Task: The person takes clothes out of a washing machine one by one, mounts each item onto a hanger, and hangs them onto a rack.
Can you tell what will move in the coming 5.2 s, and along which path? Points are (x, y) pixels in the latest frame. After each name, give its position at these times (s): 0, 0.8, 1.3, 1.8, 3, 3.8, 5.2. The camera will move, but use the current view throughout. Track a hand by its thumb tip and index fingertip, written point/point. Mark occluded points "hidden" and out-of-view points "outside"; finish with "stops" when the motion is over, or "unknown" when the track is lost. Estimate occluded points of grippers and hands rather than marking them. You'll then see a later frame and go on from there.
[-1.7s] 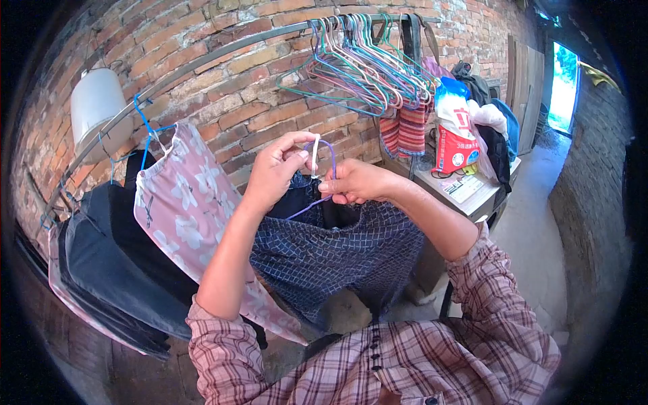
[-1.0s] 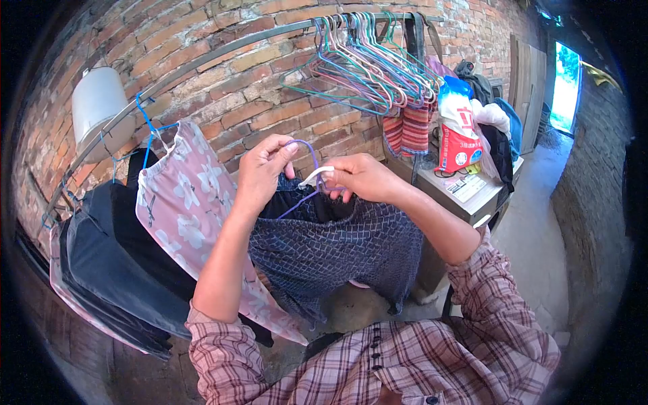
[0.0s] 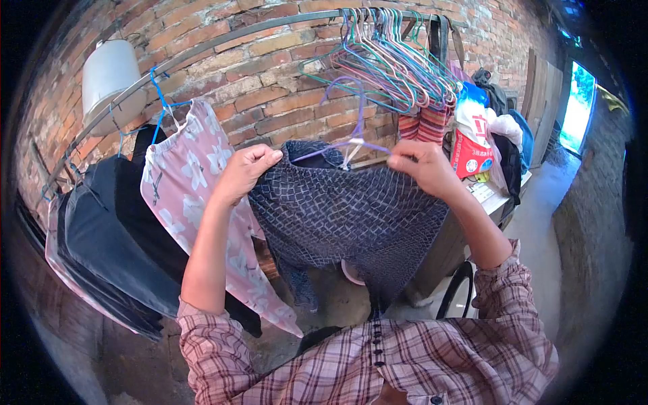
dark blue patterned pants: (344, 218) (357, 210) (362, 205) (376, 186) (276, 179) (272, 191) (272, 191)
purple hanger: (357, 139) (335, 139) hidden hidden (217, 69) hidden hidden
left hand: (277, 153)/(273, 164) (274, 149)/(265, 147) (231, 163)/(239, 148) (294, 262)/(293, 263) (275, 245)/(279, 239) (273, 260)/(275, 259) (488, 217)/(489, 208)
right hand: (391, 164)/(393, 162) (386, 165)/(381, 148) (410, 128)/(406, 125) (419, 100)/(414, 98) (235, 91)/(251, 92) (433, 327)/(435, 330) (486, 288)/(485, 288)

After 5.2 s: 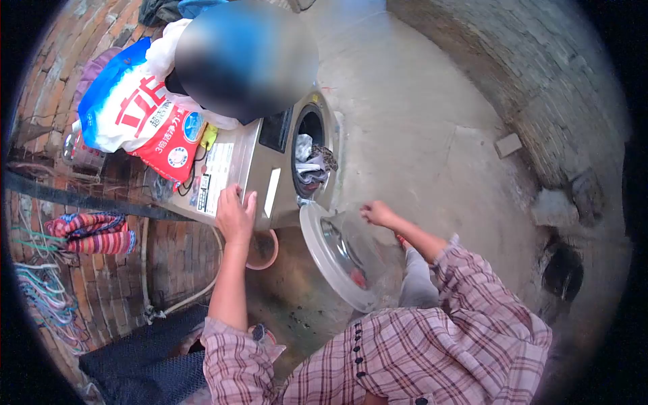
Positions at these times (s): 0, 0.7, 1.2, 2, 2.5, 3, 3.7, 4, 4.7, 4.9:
lilac lace bra: (312, 172) (316, 147) (369, 139) hidden hidden hidden hidden hidden hidden hidden
left hand: (252, 196)/(238, 190) (252, 193)/(236, 189) (257, 193)/(241, 186) outside outside outside outside outside outside outside
right hand: (362, 214)/(363, 211) (328, 188)/(328, 185) (385, 196)/(368, 198) outside outside outside outside unknown

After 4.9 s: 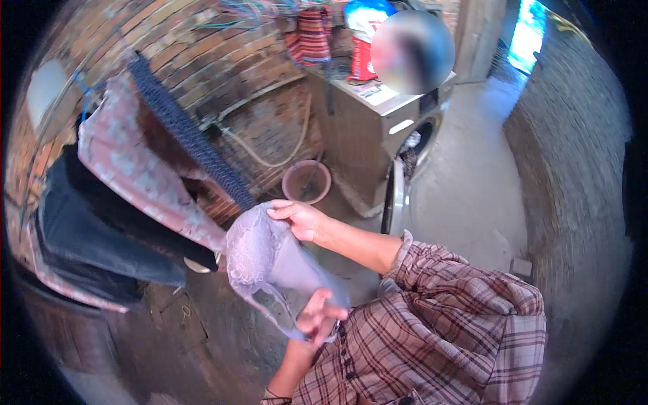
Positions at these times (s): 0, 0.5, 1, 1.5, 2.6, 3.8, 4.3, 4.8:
lilac lace bra: (268, 258) (366, 233) (409, 123) (407, 125) (415, 152) (365, 228) (381, 283) (405, 394)
grey-white patterned jacket: (412, 140) (412, 140) (412, 140) hidden (434, 137) (490, 79) (507, 114) (528, 335)
pink garment: (398, 160) (398, 160) (398, 160) (398, 160) (443, 107) (428, 161) (461, 293) (461, 293)
left hand: (306, 327)/(322, 305) (274, 147)/(288, 144) (385, 96)/(379, 77) (396, 113)/(389, 93) (423, 128)/(414, 129) (399, 209)/(389, 203) unknown
right hand: (268, 212)/(259, 210) (342, 231)/(339, 237) (421, 155)/(423, 150) (401, 140)/(401, 138) (448, 145)/(439, 140) (543, 60)/(525, 36) unknown

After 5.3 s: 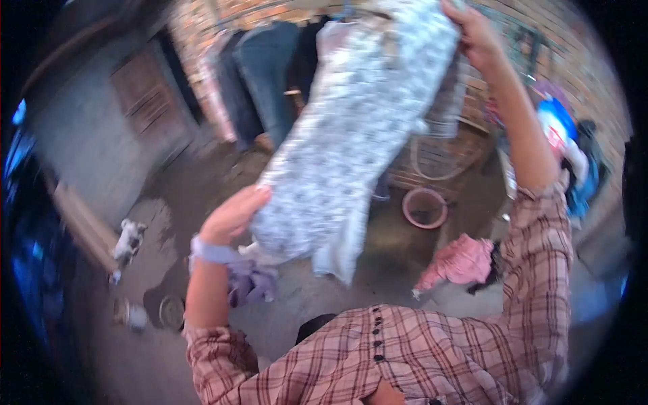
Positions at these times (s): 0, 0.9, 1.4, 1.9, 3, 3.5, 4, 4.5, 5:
lilac lace bra: (246, 278) (263, 274) (332, 275) (310, 269) (259, 258) (303, 271) (263, 240) (273, 245) (299, 237)
grey-white patterned jacket: (349, 137) (354, 143) (345, 155) (314, 121) (304, 201) (336, 197) (330, 196) (342, 198) (330, 196)
left hand: (275, 181)/(290, 182) (328, 223)/(316, 207) (352, 223)/(347, 217) (301, 200)/(279, 188) (262, 160)/(270, 155) (315, 188)/(301, 190) (279, 161)/(285, 169) (302, 205)/(288, 195) (300, 172)/(303, 173)
right hand: (441, 10)/(434, 8) outside (340, 26)/(344, 26) (344, 0)/(335, 4) (331, 160)/(326, 163) (303, 144)/(304, 138) (356, 164)/(354, 155) (349, 150)/(349, 157) (386, 101)/(388, 100)

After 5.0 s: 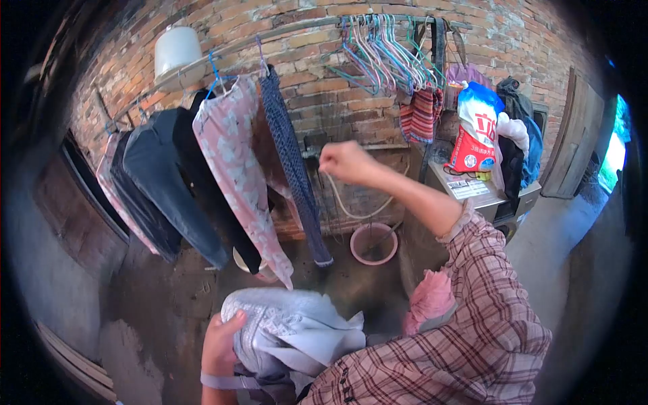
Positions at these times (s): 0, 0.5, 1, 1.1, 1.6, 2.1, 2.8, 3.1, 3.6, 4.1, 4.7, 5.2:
lilac lace bra: (268, 388) hidden hidden hidden hidden hidden hidden hidden (259, 297) (223, 292) (225, 303) (187, 316)
grey-white patterned jacket: (289, 329) (270, 270) (254, 253) (252, 252) (262, 250) (267, 248) (275, 253) (281, 249) (280, 244) (246, 242) (236, 257) (197, 275)
pale pink hanger: hidden hidden hidden hidden hidden (364, 41) (363, 36) (362, 41) (374, 58) (377, 194) (274, 232) (211, 240)
small bunch of colored hangers: (348, 49) (354, 41) (353, 44) (353, 44) (338, 48) (333, 58) stops
left hand: (242, 317)/(248, 307) (219, 251)/(230, 248) (202, 226)/(214, 227) (202, 226)/(213, 227) (214, 221)/(225, 221) (219, 225)/(229, 224) (229, 222)/(236, 221) (233, 220)/(239, 219) (228, 217)/(232, 215) (206, 225)/(206, 214) (209, 248)/(211, 241) (179, 263)/(175, 259)
right hand: (325, 166)/(327, 162) (375, 58)/(382, 56) (371, 65)/(374, 57) (370, 64)/(372, 56) (352, 67)/(355, 62) (374, 64)/(376, 60) (373, 56)/(375, 53) (374, 63)/(376, 61) (376, 73)/(380, 73) (372, 196)/(365, 196) (266, 232)/(261, 235) (202, 241)/(188, 245)

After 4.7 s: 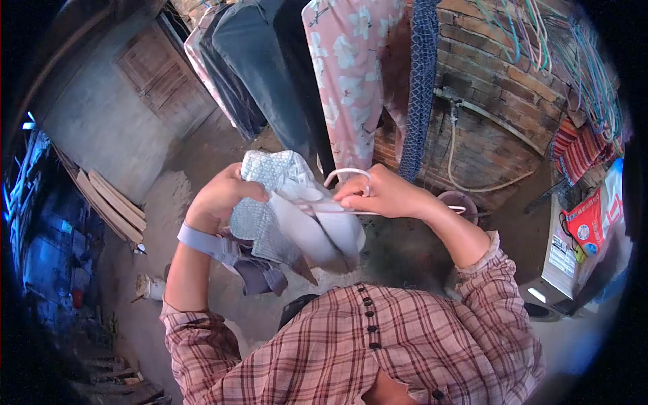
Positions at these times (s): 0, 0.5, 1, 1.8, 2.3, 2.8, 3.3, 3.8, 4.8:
lilac lace bra: (255, 271) (206, 271) (161, 274) (169, 287) (182, 271) (178, 272) (168, 270) (160, 263) (168, 171)
grey-white patterned jacket: (296, 218) (237, 226) (187, 232) (209, 218) (212, 203) (195, 215) (183, 207) (175, 212) (185, 135)
pale pink hanger: (359, 206) (269, 190) (191, 203) (181, 206) (179, 192) (167, 182) (149, 188) (160, 184) (200, 106)
left hand: (265, 196)/(272, 184) (218, 205)/(218, 194) (163, 211)/(164, 205) (162, 227)/(161, 225) (165, 214)/(166, 213) (158, 207)/(154, 204) (141, 212)/(140, 205) (147, 207)/(146, 200) (157, 136)/(152, 132)
right hand: (348, 203)/(342, 199) (254, 192)/(239, 183) (270, 205)/(272, 205) (254, 151)/(259, 152) (234, 147)/(242, 142) (212, 220)/(218, 205) (248, 170)/(251, 164) (197, 186)/(195, 174) (218, 117)/(219, 120)

